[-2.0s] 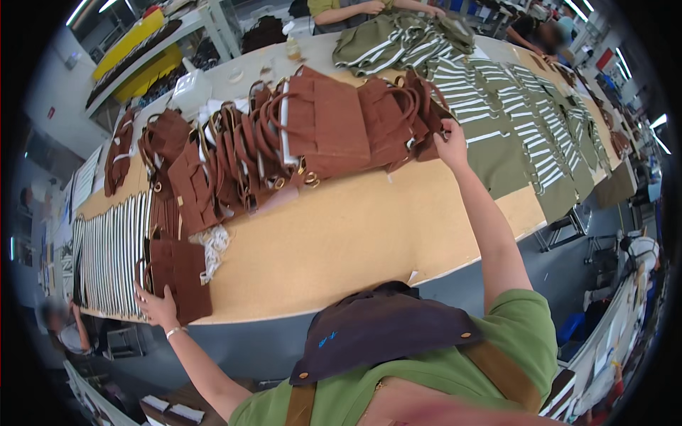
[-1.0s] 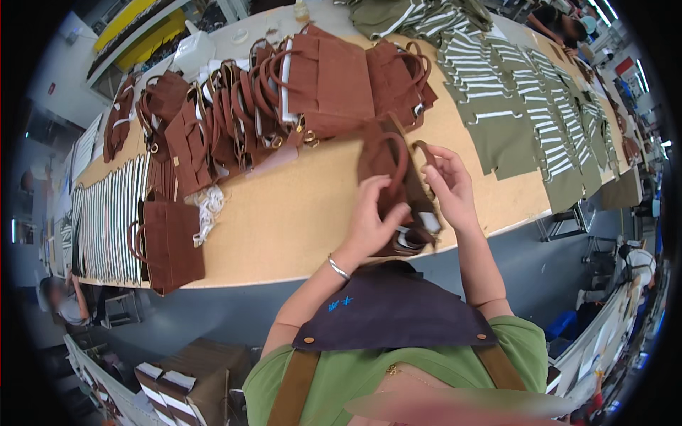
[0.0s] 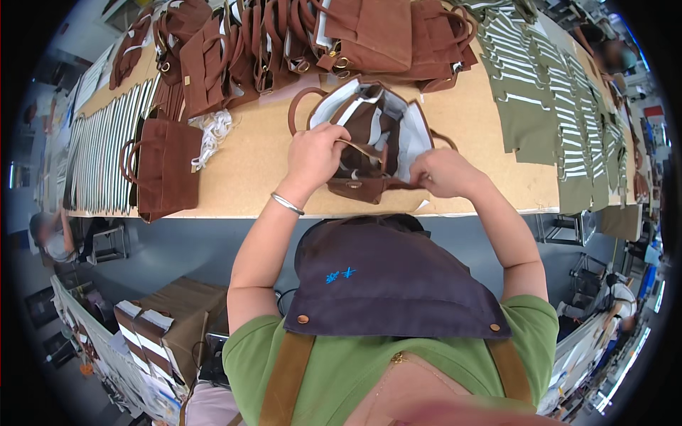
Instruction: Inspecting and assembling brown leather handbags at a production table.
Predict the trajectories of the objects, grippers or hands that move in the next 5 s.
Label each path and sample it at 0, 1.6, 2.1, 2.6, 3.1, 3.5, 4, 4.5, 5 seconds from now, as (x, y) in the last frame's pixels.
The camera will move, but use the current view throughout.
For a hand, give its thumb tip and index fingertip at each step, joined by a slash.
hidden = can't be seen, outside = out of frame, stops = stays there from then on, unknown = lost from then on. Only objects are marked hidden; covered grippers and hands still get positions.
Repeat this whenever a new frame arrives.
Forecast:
brown leather handbag: (370, 138) (373, 156) (372, 149) (384, 147) (388, 147) (389, 148) (391, 148) (387, 147) (384, 147)
left hand: (344, 147)/(346, 143) (354, 178)/(357, 171) (343, 171)/(347, 166) (348, 176)/(353, 170) (362, 176)/(363, 168) (384, 166)/(375, 159) (375, 157)/(374, 146) (386, 174)/(379, 174) (394, 211)/(394, 200)
right hand: (425, 178)/(419, 177) (390, 157)/(362, 132) (386, 167)/(387, 160) (405, 182)/(398, 168) (404, 183)/(407, 174) (411, 191)/(415, 185) (409, 181)/(410, 182) (407, 180)/(406, 183) (409, 199)/(405, 183)

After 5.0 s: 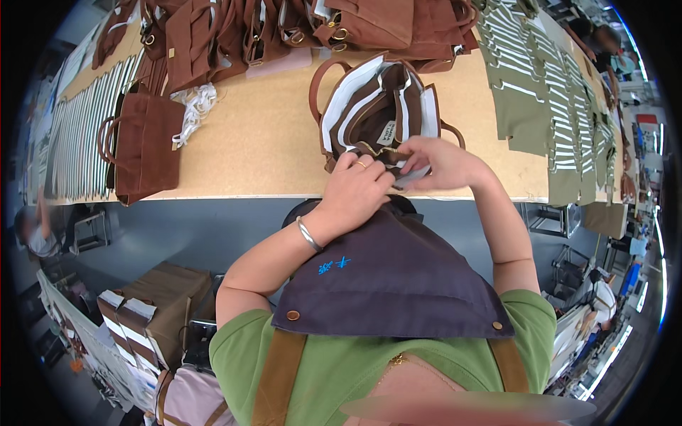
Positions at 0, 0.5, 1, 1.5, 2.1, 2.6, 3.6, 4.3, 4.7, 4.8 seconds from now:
brown leather handbag: (380, 124) (389, 129) (384, 135) (377, 135) (377, 136) (373, 136) (369, 132) (371, 134) stops
left hand: (387, 191)/(388, 179) (387, 167)/(384, 162) (395, 154)/(388, 149) (389, 153)/(383, 143) (389, 151)/(380, 144) (391, 154)/(379, 149) (389, 152)/(375, 147) (394, 156)/(379, 150) (387, 130)/(386, 105) (386, 129)/(388, 109)
right hand: (405, 179)/(400, 162) (425, 157)/(416, 150) (430, 134)/(416, 124) (419, 141)/(405, 133) (414, 136)/(397, 133) (418, 144)/(407, 142) (413, 143)/(398, 137) (409, 152)/(399, 144) (408, 147)/(405, 138) (404, 148)/(403, 132)

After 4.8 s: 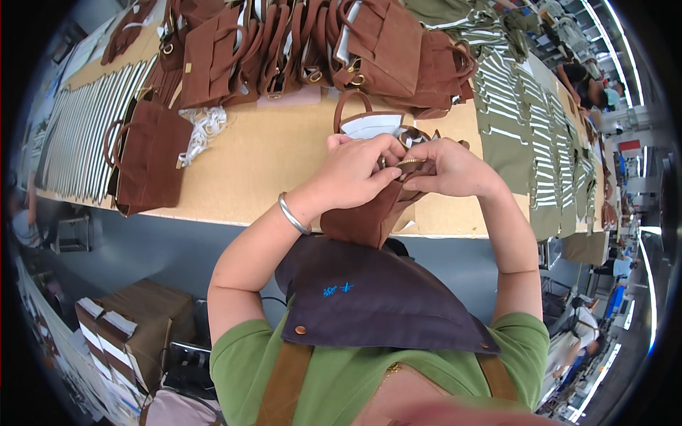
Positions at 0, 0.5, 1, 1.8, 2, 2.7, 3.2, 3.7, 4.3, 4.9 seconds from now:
brown leather handbag: (379, 179) (381, 179) (383, 182) (383, 184) (383, 184) (384, 188) (385, 188) (387, 178) (385, 180) (393, 179)
left hand: (395, 172)/(398, 153) (397, 168)/(395, 161) (395, 168)/(394, 167) (394, 170)/(393, 168) (393, 169)/(394, 166) (391, 172)/(393, 170) (390, 178)/(391, 172) (397, 193)/(392, 182) (378, 178)/(379, 162) (370, 187)/(377, 180)
right hand: (409, 189)/(408, 175) (412, 180)/(421, 168) (412, 177)/(417, 172) (411, 176)/(417, 174) (413, 178)/(417, 174) (411, 176)/(416, 173) (409, 177)/(413, 166) (421, 177)/(422, 150) (416, 184)/(416, 152) (431, 191)/(424, 167)

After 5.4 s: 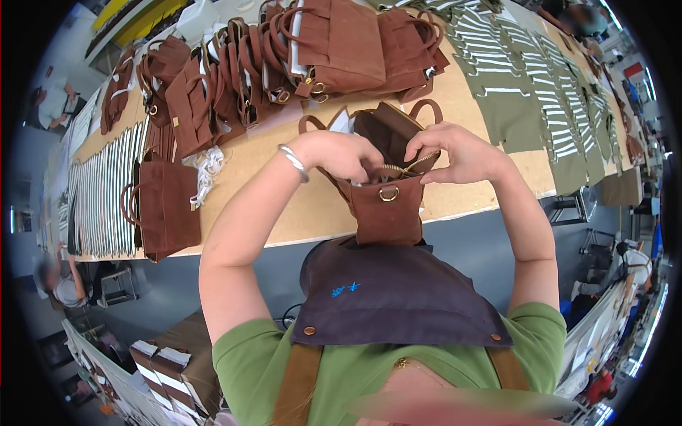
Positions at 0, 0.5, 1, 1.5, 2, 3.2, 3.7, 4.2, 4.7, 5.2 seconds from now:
brown leather handbag: (386, 176) (401, 174) (407, 173) (406, 175) (400, 168) (372, 166) (386, 185) (382, 185) stops
left hand: (359, 176)/(367, 175) (372, 154)/(378, 158) (380, 182)/(384, 176) (399, 218)/(403, 217) (385, 178)/(381, 168) (366, 205)/(365, 197) (365, 193)/(364, 184) (356, 196)/(355, 183) (353, 193)/(348, 184) (353, 191)/(349, 183)
right hand: (427, 179)/(412, 157) (432, 175)/(425, 153) (407, 174)/(402, 164) (406, 128)/(411, 128) (405, 153)/(406, 147) (378, 194)/(377, 196) (385, 186)/(386, 185) (376, 179)/(374, 177) (375, 189)/(370, 186) (381, 191)/(372, 189)

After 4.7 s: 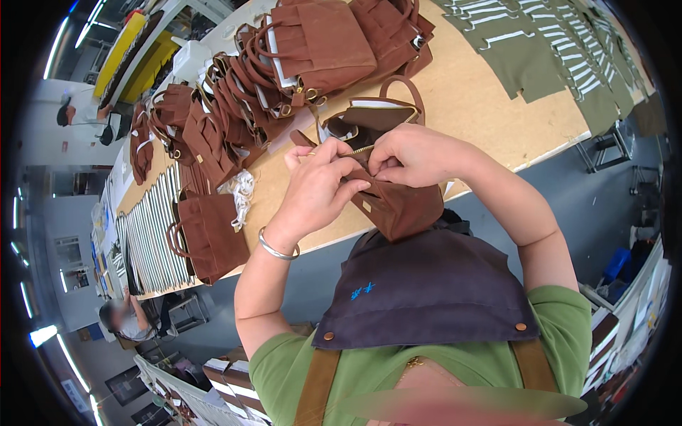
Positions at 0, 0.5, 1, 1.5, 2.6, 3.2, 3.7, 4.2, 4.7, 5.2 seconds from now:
brown leather handbag: (388, 173) (387, 172) (387, 172) (388, 171) (385, 169) (385, 170) (384, 169) (380, 168) (373, 163) (374, 165)
left hand: (364, 187)/(357, 179) (363, 185)/(358, 179) (365, 185)/(361, 177) (365, 184)/(361, 176) (372, 163)/(361, 160) (375, 162)/(364, 161) (376, 162)/(366, 161) (380, 164)/(370, 155) (361, 173)/(354, 162) (359, 178)/(348, 171)
right hand: (385, 178)/(381, 176) (392, 178)/(383, 178) (397, 177)/(386, 178) (385, 189)/(389, 182) (398, 159)/(393, 151) (393, 159)/(388, 154) (395, 159)/(390, 155) (396, 158)/(395, 154) (379, 184)/(387, 162) (370, 190)/(379, 187)

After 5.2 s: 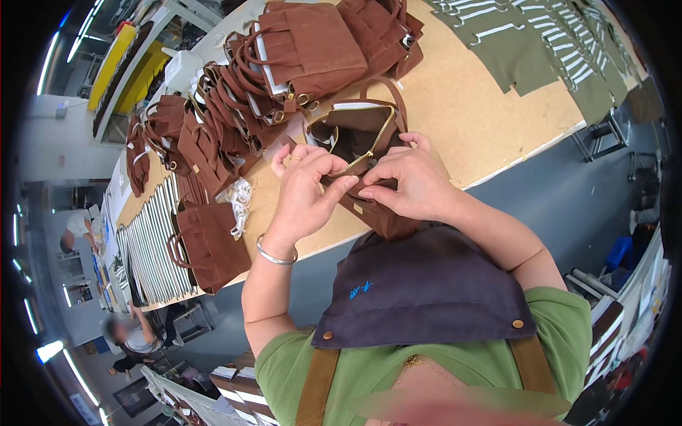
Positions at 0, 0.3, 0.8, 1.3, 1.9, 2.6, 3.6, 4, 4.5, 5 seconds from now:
brown leather handbag: (369, 168) (372, 169) (380, 176) (384, 173) (384, 173) (384, 171) (381, 175) (381, 176) (378, 174) (382, 163)
left hand: (354, 182)/(343, 176) (359, 185)/(348, 176) (364, 199)/(357, 183) (350, 199)/(341, 185) (377, 194)/(373, 187) (379, 187)/(378, 184) (380, 185)/(380, 182) (380, 191)/(378, 189) (378, 186)/(380, 182) (333, 154)/(327, 140)
right hand: (366, 194)/(375, 190) (368, 198)/(376, 195) (411, 205)/(409, 171) (415, 201)/(400, 179) (421, 187)/(408, 175) (415, 170)/(407, 170) (403, 174)/(401, 172) (402, 176)/(399, 174) (408, 173)/(400, 166) (399, 108)/(394, 84)

